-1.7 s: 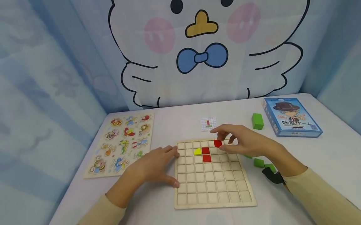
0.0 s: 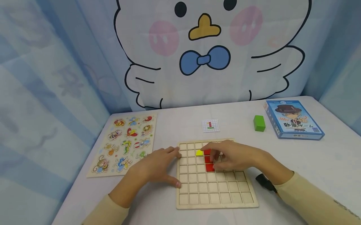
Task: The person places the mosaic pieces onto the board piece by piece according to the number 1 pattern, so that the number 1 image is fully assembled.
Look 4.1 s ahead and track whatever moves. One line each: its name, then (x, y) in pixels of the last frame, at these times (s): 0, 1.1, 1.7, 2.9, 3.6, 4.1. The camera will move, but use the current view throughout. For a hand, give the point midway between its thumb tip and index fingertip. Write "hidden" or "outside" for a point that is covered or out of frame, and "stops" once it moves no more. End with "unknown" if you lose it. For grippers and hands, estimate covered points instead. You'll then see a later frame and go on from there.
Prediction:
right hand: (208, 158) (229, 153) (244, 152) (264, 158) (268, 166) (266, 167)

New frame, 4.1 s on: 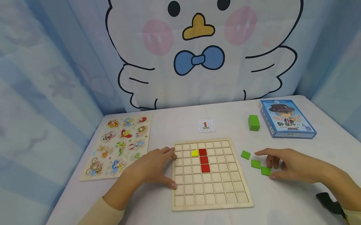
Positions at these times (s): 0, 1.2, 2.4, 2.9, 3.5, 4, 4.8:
green square mosaic tile: (266, 171) (265, 165) (241, 145) (231, 148) (215, 156) (207, 165) (197, 175)
right hand: (261, 166) (260, 160) (240, 143) (230, 146) (213, 153) (205, 161) (194, 173)

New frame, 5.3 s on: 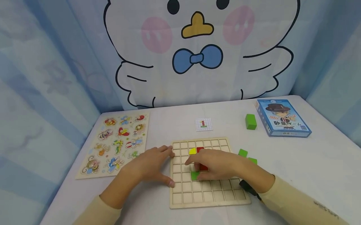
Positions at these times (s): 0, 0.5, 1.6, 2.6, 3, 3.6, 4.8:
green square mosaic tile: (253, 161) (253, 161) (253, 161) (253, 161) (253, 161) (252, 160) (237, 148)
right hand: (193, 172) (199, 165) (222, 151) (242, 153) (244, 157) (245, 157) (233, 146)

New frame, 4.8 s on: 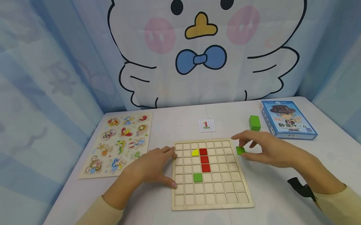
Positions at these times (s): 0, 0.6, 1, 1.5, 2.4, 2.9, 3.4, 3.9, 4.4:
green square mosaic tile: (240, 151) (226, 154) (218, 162) (211, 170) (207, 177) stops
right hand: (236, 148) (223, 152) (214, 159) (207, 167) (202, 173) (209, 167) (218, 160) (229, 153) (238, 149)

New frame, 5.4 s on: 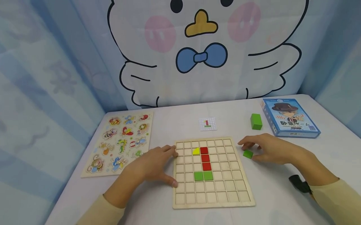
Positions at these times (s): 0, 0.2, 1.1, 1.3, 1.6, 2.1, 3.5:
green square mosaic tile: (248, 154) (248, 155) (244, 146) (241, 147) (236, 147) (228, 150) (220, 168)
right hand: (245, 151) (245, 152) (242, 144) (239, 145) (234, 145) (225, 148) (215, 166)

